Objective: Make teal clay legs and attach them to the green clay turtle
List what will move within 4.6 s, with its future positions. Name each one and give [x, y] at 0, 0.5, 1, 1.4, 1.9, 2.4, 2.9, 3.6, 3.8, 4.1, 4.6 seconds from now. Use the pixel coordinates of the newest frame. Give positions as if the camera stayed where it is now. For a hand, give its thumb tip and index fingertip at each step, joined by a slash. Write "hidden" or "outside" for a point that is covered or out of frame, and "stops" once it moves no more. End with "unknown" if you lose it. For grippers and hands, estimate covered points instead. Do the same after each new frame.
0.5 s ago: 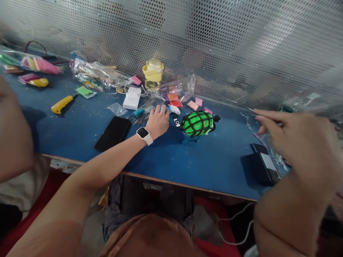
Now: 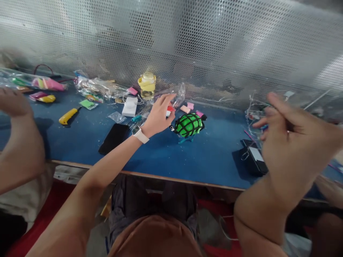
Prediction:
tangle of thin silver wire: [249, 116] [278, 92] [235, 155] [199, 196] [193, 194] [188, 203] [202, 191] [216, 198] [216, 201] [213, 203] [212, 204]
left hand: [171, 110]/[178, 95] [179, 85]/[185, 73] [191, 129]/[197, 140] [184, 188]/[181, 204] [181, 195]/[175, 212] [175, 197]/[172, 201] [177, 193]/[170, 199] [172, 197]/[168, 203] [181, 212]/[179, 202] [193, 224]/[191, 195] [197, 226]/[184, 211]

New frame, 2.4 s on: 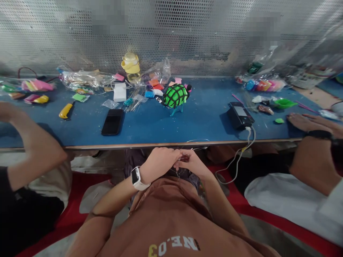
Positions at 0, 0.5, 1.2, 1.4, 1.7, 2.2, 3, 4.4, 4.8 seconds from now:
tangle of thin silver wire: [183, 158] [192, 145] [204, 148] [204, 149] [202, 152] [202, 154] [196, 160] [179, 159] [169, 159]
left hand: [173, 157]/[171, 160] [173, 152]/[169, 158] [170, 156]/[168, 162] [179, 166]/[178, 161] [190, 172]/[187, 154] [193, 173]/[183, 167] unknown
right hand: [172, 165]/[174, 162] [182, 146]/[184, 148] [194, 137]/[197, 142] [195, 138]/[195, 143] [190, 143]/[186, 145] [193, 146]/[179, 148] [185, 152]/[170, 157] [170, 181]/[171, 187] [172, 158]/[167, 150]

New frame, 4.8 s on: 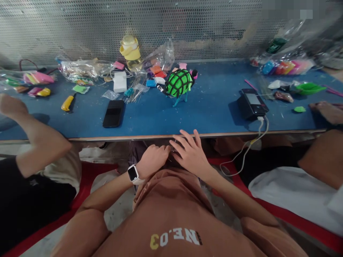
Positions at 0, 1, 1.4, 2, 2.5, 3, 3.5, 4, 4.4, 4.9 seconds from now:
tangle of thin silver wire: [171, 151] [176, 145] [175, 142] [175, 138] [172, 113] [164, 103] [161, 100] [155, 52] [129, 41] [145, 12]
left hand: [164, 152]/[166, 151] [177, 146]/[166, 150] [181, 142]/[166, 146] [180, 137]/[163, 141] [189, 110]/[167, 122] [178, 93]/[160, 110] [172, 93]/[160, 104] [132, 97]/[122, 89] [154, 113]/[155, 110] [159, 115]/[160, 114]
right hand: [174, 151]/[169, 142] [179, 143]/[176, 146] [175, 141]/[171, 142] [174, 137]/[173, 141] [175, 113]/[172, 122] [167, 103]/[161, 102] [166, 102]/[159, 101] [154, 46]/[152, 52] [130, 46]/[129, 43] [140, 9]/[146, 9]

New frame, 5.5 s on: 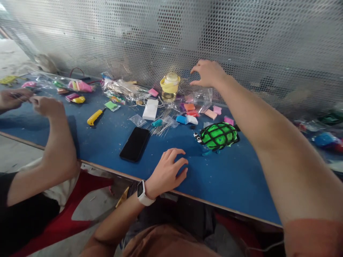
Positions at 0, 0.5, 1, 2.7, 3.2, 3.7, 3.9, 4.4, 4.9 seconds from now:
green clay turtle with black grid: [219, 136] [219, 136] [219, 135] [246, 100] [238, 101] stops
small clear bag with teal clay: [210, 152] [210, 152] [210, 152] [215, 133] stops
left hand: [185, 167]/[187, 166] [188, 162]/[191, 148] [207, 143]/[201, 132] [217, 142]/[219, 129] stops
right hand: [186, 84]/[190, 75] [275, 112]/[261, 107] [232, 141]/[231, 115] [262, 102]/[258, 97] [251, 100]/[240, 101] [263, 96]/[275, 92] [241, 102]/[250, 88] [227, 111]/[232, 93] [235, 111]/[237, 91]

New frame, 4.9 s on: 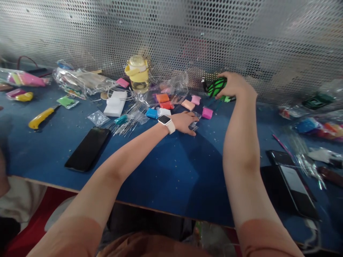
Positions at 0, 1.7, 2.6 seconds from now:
green clay turtle with black grid: [219, 88] [207, 87] [207, 87]
small clear bag with teal clay: [194, 124] [195, 120] [177, 120]
left hand: [193, 136]/[199, 121] [189, 124]/[194, 122] [165, 143]/[167, 129]

